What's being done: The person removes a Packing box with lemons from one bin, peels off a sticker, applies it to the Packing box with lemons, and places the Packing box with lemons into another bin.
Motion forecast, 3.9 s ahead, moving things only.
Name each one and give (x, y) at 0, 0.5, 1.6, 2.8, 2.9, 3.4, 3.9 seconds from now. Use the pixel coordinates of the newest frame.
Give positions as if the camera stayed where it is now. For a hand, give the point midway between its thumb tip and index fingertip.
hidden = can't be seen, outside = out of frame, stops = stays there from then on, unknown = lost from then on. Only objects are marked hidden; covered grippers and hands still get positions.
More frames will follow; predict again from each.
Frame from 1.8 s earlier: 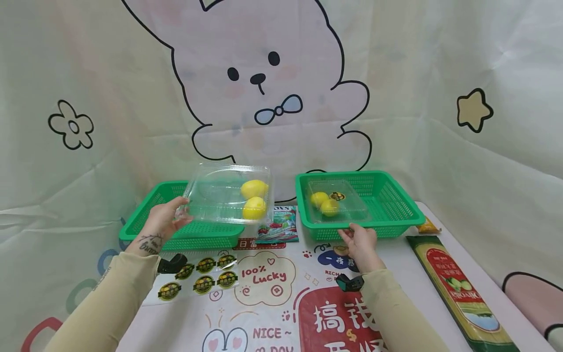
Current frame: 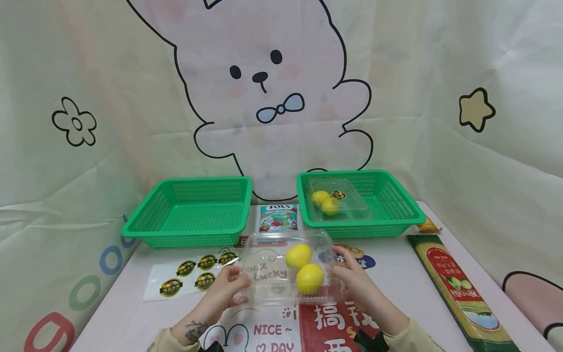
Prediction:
white sticker sheet: (190, 277) (190, 277) (190, 277) (194, 268) (192, 262) (201, 248) (247, 262)
round yellow and black sticker: (171, 287) (171, 287) (171, 287) (170, 278) (171, 273) (207, 257) (262, 271)
left hand: (249, 276) (259, 279) (235, 263) (161, 262) (160, 257) (188, 238) (245, 250)
right hand: (336, 259) (340, 264) (347, 257) (358, 265) (358, 265) (335, 266) (263, 283)

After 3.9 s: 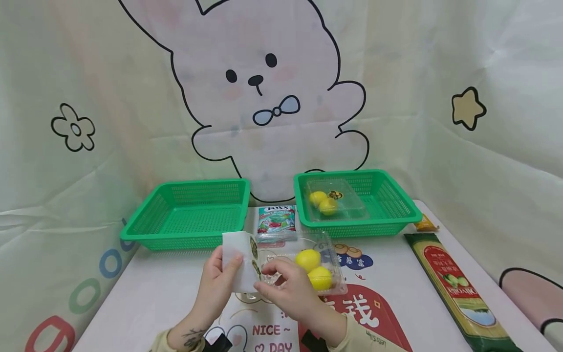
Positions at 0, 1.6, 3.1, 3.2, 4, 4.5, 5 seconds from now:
white sticker sheet: (243, 261) (189, 281) stops
round yellow and black sticker: (257, 270) hidden (283, 247) (290, 245) (293, 252) stops
left hand: (242, 250) (159, 258) (274, 254) (281, 261) (300, 275) stops
right hand: (259, 282) (307, 263) (293, 256) (299, 254) (302, 254) (292, 257) (296, 264)

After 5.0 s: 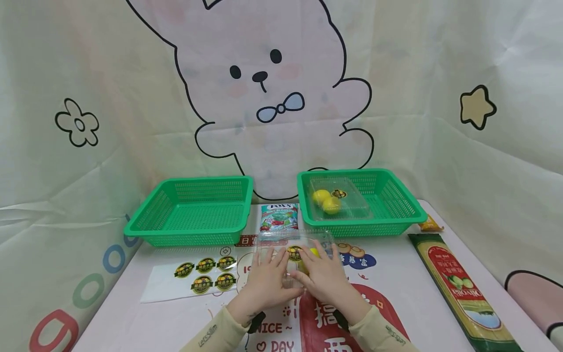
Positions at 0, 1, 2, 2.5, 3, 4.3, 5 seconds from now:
clear plastic box with two lemons: (296, 264) (294, 266) (296, 266) (298, 264) (298, 242) (304, 258) (318, 246)
round yellow and black sticker: (295, 253) (295, 253) (296, 254) (298, 251) (300, 225) (306, 244) (319, 232)
left hand: (300, 271) (257, 252) (262, 265) (253, 256) (260, 249) (280, 262) (292, 247)
right hand: (299, 262) (339, 244) (340, 255) (344, 258) (341, 248) (348, 266) (362, 250)

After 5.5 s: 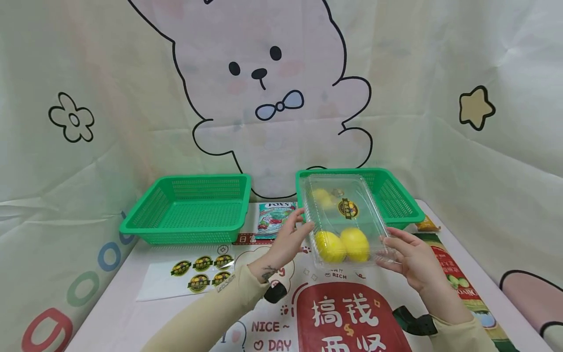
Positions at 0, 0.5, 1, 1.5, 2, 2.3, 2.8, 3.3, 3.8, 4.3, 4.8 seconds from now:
clear plastic box with two lemons: (346, 222) (379, 204) (389, 189) (393, 184) (385, 190) (384, 190) (379, 191) (380, 193) (379, 192) (378, 193) (376, 195)
round yellow and black sticker: (347, 208) (381, 191) (392, 173) (394, 170) (386, 176) (383, 177) (380, 180) (380, 182) (382, 181) (381, 184) (379, 186)
left hand: (314, 216) (339, 215) (341, 223) stops
right hand: (389, 232) (420, 217) (430, 190) (434, 181) (428, 183) (423, 185) (421, 190) (421, 194) (372, 190) stops

